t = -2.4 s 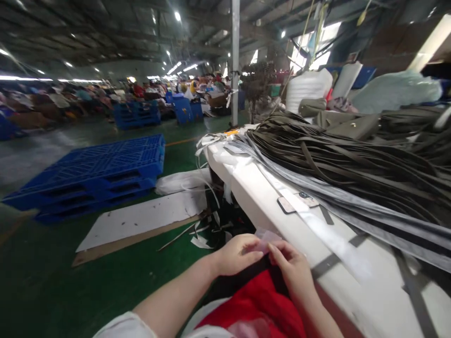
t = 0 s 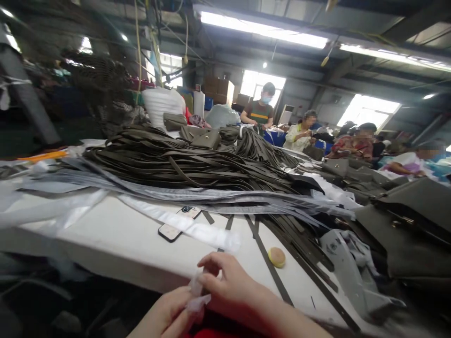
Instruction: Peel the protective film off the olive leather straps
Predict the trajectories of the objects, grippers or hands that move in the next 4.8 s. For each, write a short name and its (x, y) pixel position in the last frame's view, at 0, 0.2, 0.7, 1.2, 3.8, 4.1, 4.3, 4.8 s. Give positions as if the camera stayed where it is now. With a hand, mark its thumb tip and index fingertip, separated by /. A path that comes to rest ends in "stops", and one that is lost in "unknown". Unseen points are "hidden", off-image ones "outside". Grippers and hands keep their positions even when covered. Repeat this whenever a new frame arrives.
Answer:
translucent plastic film sleeve: (198, 293) (185, 277) (180, 264) (176, 254) hidden outside outside outside
olive leather strap: hidden hidden hidden (215, 181) hidden hidden (210, 217) (194, 232)
right hand: (198, 282)/(199, 270) (223, 231)/(221, 228) (213, 183)/(210, 176) (221, 182)/(222, 181) unknown

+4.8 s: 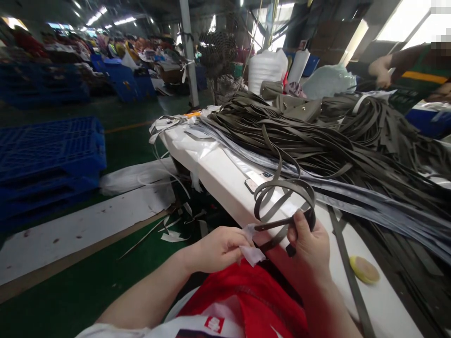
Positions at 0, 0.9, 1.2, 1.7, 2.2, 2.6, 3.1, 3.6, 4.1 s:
translucent plastic film sleeve: (252, 249) (247, 244) (249, 246) (228, 235) (214, 253) (208, 266) (210, 263) (209, 267) (205, 273)
olive leather strap: (289, 188) (272, 211) (265, 196) (361, 194) (320, 203) (316, 207) (317, 209) (310, 208) (287, 210)
left hand: (249, 250)/(254, 262) (246, 245)/(246, 259) (250, 246)/(247, 261) (232, 237)/(231, 248) (239, 231)/(238, 242) (240, 239)/(237, 256) (235, 242)/(236, 258) (239, 253)/(239, 267) (243, 233)/(245, 252)
right hand: (297, 209)/(297, 227) (256, 222)/(253, 228) (264, 214)/(266, 223) (395, 208)/(372, 199) (286, 214)/(271, 212) (275, 221)/(265, 220) (282, 217)/(272, 216) (271, 223)/(262, 225) (254, 221)/(242, 216)

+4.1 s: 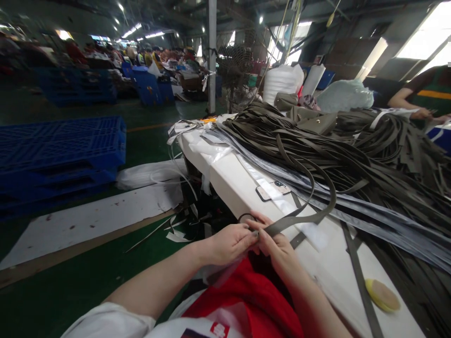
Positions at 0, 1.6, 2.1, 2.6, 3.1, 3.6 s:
translucent plastic film sleeve: (220, 272) hidden hidden hidden (279, 243) (279, 252)
olive leather strap: (303, 220) (293, 229) (307, 236) (323, 244) (313, 225) (303, 240)
left hand: (259, 238)/(258, 257) (268, 227)/(270, 232) unknown
right hand: (269, 227)/(256, 222) (323, 205)/(310, 194) unknown

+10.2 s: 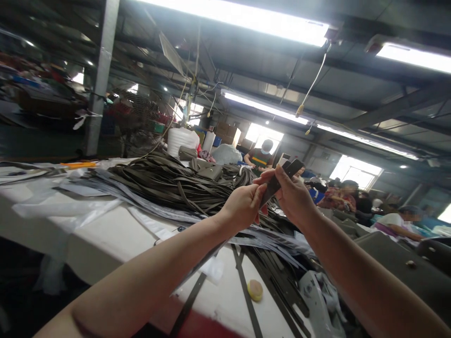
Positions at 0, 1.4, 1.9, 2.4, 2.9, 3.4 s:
translucent plastic film sleeve: (204, 261) (214, 259) (194, 229) (197, 215) (200, 221) (200, 221)
olive leather strap: (208, 257) (214, 259) (194, 229) (197, 215) (200, 221) (200, 221)
left hand: (268, 186)/(265, 209) (188, 165)/(187, 181) (31, 142)/(49, 166) (130, 179)/(118, 175) (173, 238)/(166, 226) (170, 240)/(165, 230)
right hand: (280, 163)/(267, 173) (227, 337)/outside unknown

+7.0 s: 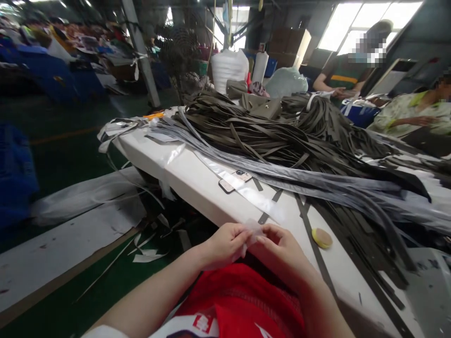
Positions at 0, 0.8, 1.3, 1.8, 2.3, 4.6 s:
translucent plastic film sleeve: (252, 231) (246, 238) (254, 236) (257, 239) (260, 238) hidden
left hand: (253, 233)/(248, 250) (243, 232)/(248, 237) unknown
right hand: (256, 238)/(254, 237) (255, 241)/(260, 248) (254, 240)/(258, 246) (257, 235)/(251, 228) (255, 230)/(255, 235) (382, 266)/(387, 311)

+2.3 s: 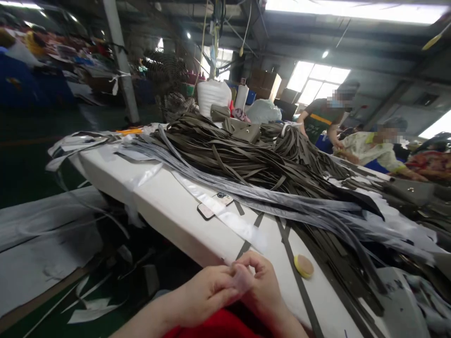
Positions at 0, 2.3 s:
right hand: (237, 267)/(236, 273) (368, 326)/outside

